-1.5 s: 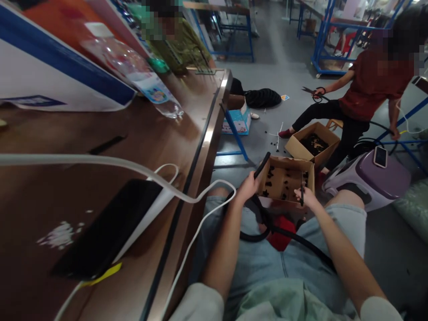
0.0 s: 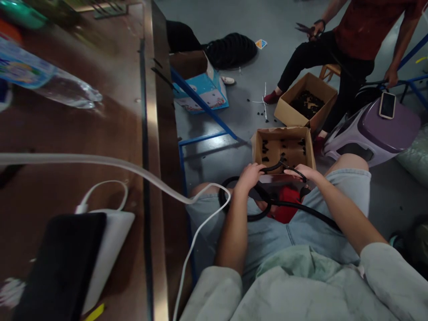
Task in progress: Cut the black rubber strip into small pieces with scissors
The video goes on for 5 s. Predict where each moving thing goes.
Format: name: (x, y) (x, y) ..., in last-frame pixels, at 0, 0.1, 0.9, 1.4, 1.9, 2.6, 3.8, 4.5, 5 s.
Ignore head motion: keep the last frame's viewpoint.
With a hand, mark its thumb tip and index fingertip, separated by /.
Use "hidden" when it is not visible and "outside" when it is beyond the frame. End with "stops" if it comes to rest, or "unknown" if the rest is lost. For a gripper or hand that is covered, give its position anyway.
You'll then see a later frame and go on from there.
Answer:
black rubber strip: (266, 202) (266, 202) (267, 198) (268, 198) (269, 205) (271, 205) (271, 205) (276, 203) (274, 202)
black scissors: (292, 170) (291, 170) (292, 179) (291, 179) (292, 174) (295, 181) (295, 176) (315, 178) (297, 172)
left hand: (262, 172)/(266, 168) (262, 173)/(267, 169) (271, 179)/(275, 177) (269, 179)/(272, 177) (270, 173)/(273, 173) (272, 178)/(274, 181) (268, 173)/(270, 177) (277, 166)/(276, 169) (268, 167)/(268, 171)
right hand: (282, 171)/(295, 179) (282, 171)/(294, 180) (283, 181)/(294, 185) (282, 176)/(293, 184) (283, 171)/(288, 184) (285, 178)/(293, 190) (286, 173)/(294, 184) (307, 167)/(310, 180) (288, 166)/(294, 177)

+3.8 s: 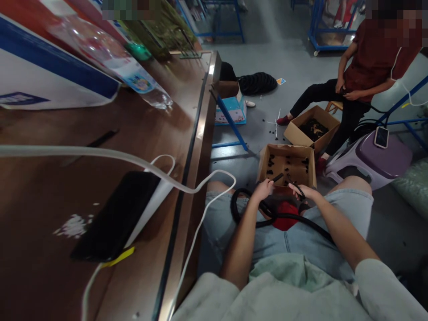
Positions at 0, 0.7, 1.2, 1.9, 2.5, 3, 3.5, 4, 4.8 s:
black scissors: (296, 188) (314, 191) (299, 183) (289, 188) (287, 186) (286, 185) (286, 187) (286, 183) (288, 183)
left hand: (272, 181)/(273, 186) (280, 176)/(279, 179) (273, 175)/(272, 180) (272, 184)/(275, 182) (271, 184)/(273, 182) (269, 184)/(270, 184) (274, 184)/(274, 186) (272, 182)/(270, 180) (270, 179)/(272, 178)
right hand: (288, 183)/(294, 196) (308, 180)/(309, 193) (291, 177)/(295, 188) (279, 183)/(286, 195) (278, 182)/(285, 192) (278, 182)/(283, 189) (277, 185)/(284, 194) (279, 181)/(283, 191) (279, 181)/(284, 188)

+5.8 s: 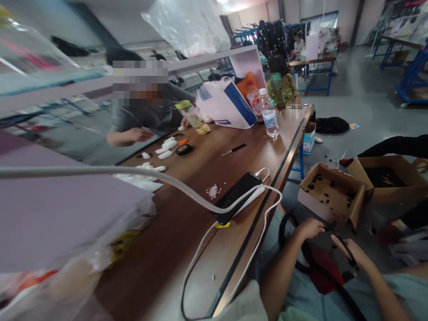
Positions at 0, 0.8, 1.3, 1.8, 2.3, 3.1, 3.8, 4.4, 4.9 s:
black rubber strip: (309, 259) (311, 266) (312, 264) (310, 264) (313, 262) (310, 265) (315, 268) (319, 257) (395, 302)
black scissors: (344, 247) (340, 242) (338, 244) (337, 240) (347, 246) (340, 244) (340, 242) (363, 230) outside
left hand: (324, 231)/(326, 233) (323, 225)/(320, 230) (320, 229)/(320, 231) (320, 228)/(321, 225) (324, 231)/(324, 231) (322, 231)/(321, 232) (329, 236)/(328, 237) (323, 237)/(322, 234) outside/(392, 291)
right hand: (332, 237)/(341, 252) (331, 232)/(335, 247) (328, 234)/(332, 249) (328, 230)/(331, 245) (331, 235)/(341, 253) (329, 237)/(339, 253) (329, 231)/(332, 241) (362, 218)/(362, 223) outside

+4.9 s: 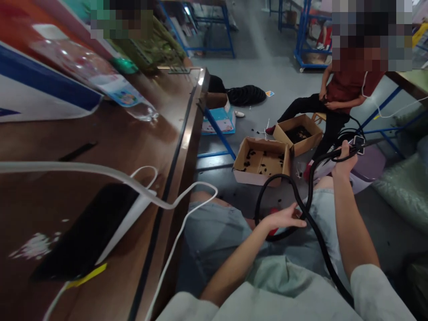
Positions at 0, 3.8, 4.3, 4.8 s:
black rubber strip: (304, 211) (303, 175) (303, 172) (334, 183)
black scissors: (348, 150) (310, 181) (310, 180) (302, 172)
open cardboard box with white sides: (262, 163) (257, 161) (261, 173) (265, 182)
left hand: (305, 226)/(306, 206) (259, 178)/(260, 174) (271, 190)/(273, 190) (281, 189)/(281, 190)
right hand: (345, 141)/(340, 149) (308, 182)/(305, 177) (307, 180)/(307, 179) (301, 176)/(302, 174)

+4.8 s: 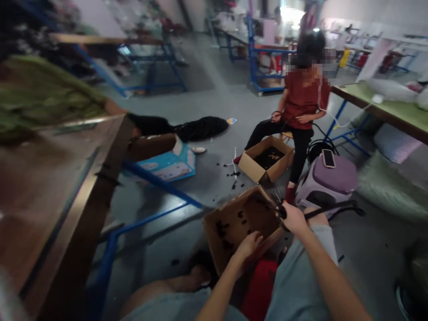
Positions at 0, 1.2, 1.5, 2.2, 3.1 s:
black rubber strip: (318, 211) (239, 320) outside outside outside
black scissors: (280, 209) (323, 294) outside (268, 246) (251, 238)
open cardboard box with white sides: (242, 228) (250, 211) stops
left hand: (262, 234)/(262, 233) (194, 257)/(196, 242) (182, 252)/(183, 235) (199, 246)/(203, 248) (203, 261)/(207, 248)
right hand: (279, 214)/(280, 211) (309, 300)/(307, 287) outside (255, 244)/(260, 250) (240, 235)/(244, 245)

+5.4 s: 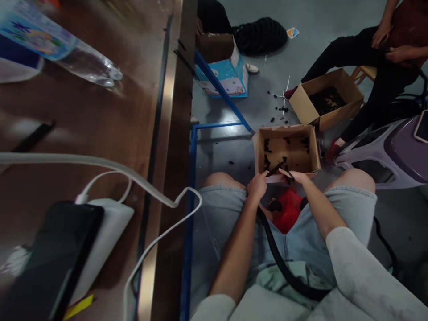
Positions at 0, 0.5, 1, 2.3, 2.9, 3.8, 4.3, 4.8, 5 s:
black rubber strip: (276, 254) (273, 255) (268, 257) (273, 258) (271, 256) (270, 258) (276, 259) (280, 260) (281, 251)
black scissors: (286, 172) (286, 169) (284, 170) (286, 174) (284, 177) (288, 173) (301, 158) (308, 183) (301, 186)
left hand: (265, 178)/(268, 172) (265, 181)/(272, 175) (271, 185)/(275, 178) (265, 173)/(267, 169) (266, 174)/(269, 171) (269, 173)/(269, 171) (282, 179)/(282, 175) (249, 176)/(249, 166) (256, 173)/(255, 166)
right hand: (277, 171)/(284, 180) (279, 171)/(285, 176) (279, 163)/(281, 172) (275, 173)/(283, 183) (274, 174)/(279, 183) (278, 171)/(282, 180) (296, 150)/(296, 157) (292, 181)/(298, 187) (287, 187)/(296, 188)

